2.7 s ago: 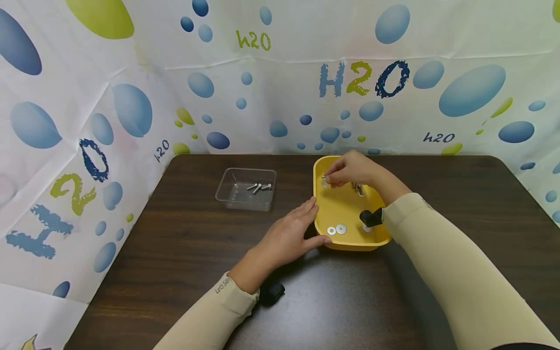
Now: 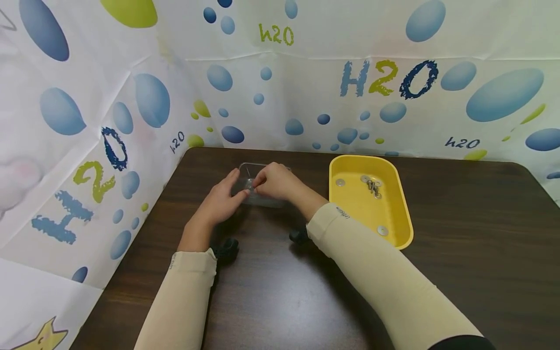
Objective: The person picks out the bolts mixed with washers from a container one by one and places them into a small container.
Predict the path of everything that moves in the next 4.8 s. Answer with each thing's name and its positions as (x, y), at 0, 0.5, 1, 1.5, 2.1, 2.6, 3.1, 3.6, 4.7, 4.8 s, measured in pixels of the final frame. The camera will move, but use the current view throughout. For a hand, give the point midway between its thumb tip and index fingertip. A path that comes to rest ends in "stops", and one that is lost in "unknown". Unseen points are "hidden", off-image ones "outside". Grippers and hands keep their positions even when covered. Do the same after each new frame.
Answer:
silver bolt: hidden hidden hidden hidden hidden hidden (351, 187) (350, 183) (321, 164) (315, 163)
left hand: (236, 179) (240, 174) (294, 191) (331, 218) unknown
right hand: (247, 190) (280, 167) (339, 162) (355, 176) (358, 189) (348, 194) (344, 192) (339, 186) (311, 165) (304, 164)

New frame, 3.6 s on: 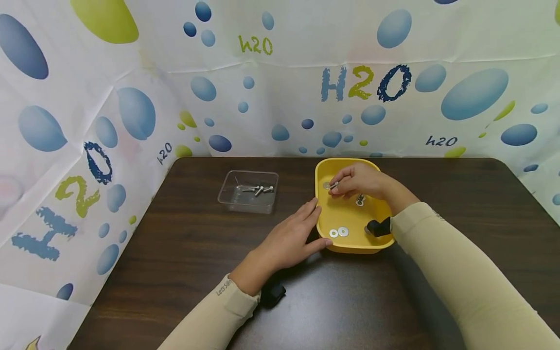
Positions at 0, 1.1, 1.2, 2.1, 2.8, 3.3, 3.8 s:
silver bolt: (334, 185) (305, 167) (299, 167) (258, 185) (254, 194) stops
left hand: (318, 224) (293, 206) (281, 199) (224, 188) (224, 188) (224, 186) (254, 183)
right hand: (325, 188) (295, 169) (289, 168) (252, 188) (250, 198) (271, 170) (319, 168)

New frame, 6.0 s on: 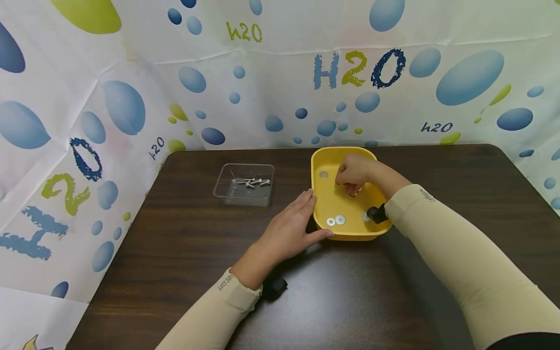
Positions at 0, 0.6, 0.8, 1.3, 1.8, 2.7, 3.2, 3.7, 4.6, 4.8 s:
silver bolt: hidden (333, 180) (330, 176) (324, 172) (314, 156) (251, 173) (245, 184) (243, 191) stops
right hand: (333, 184) (327, 184) (324, 182) (318, 172) (306, 160) (244, 177) (237, 192) stops

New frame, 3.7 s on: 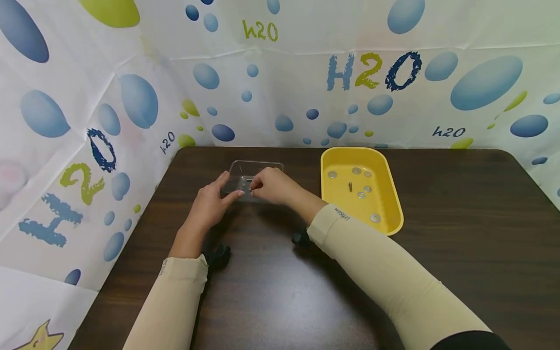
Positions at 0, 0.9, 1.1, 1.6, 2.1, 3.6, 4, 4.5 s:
silver bolt: (251, 190) (251, 190) (251, 189) hidden hidden (271, 198) stops
left hand: (229, 181) (229, 182) (229, 183) (229, 181) (263, 187) (325, 217) stops
right hand: (244, 193) (243, 192) (244, 189) (280, 161) (340, 171) (341, 190) (335, 187) (334, 185)

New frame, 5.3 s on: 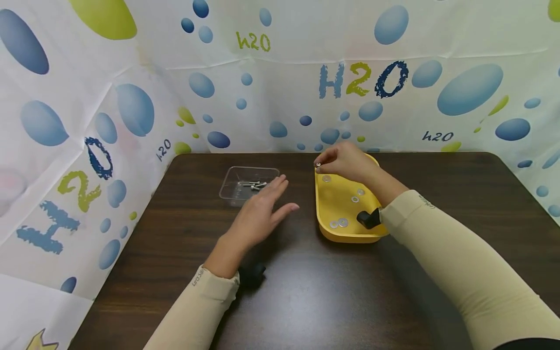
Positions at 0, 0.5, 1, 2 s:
silver bolt: (318, 165) (288, 153) (254, 171) (243, 189)
left hand: (286, 194) (241, 176) (223, 179) (224, 185)
right hand: (308, 169) (279, 159) (246, 174) (238, 194)

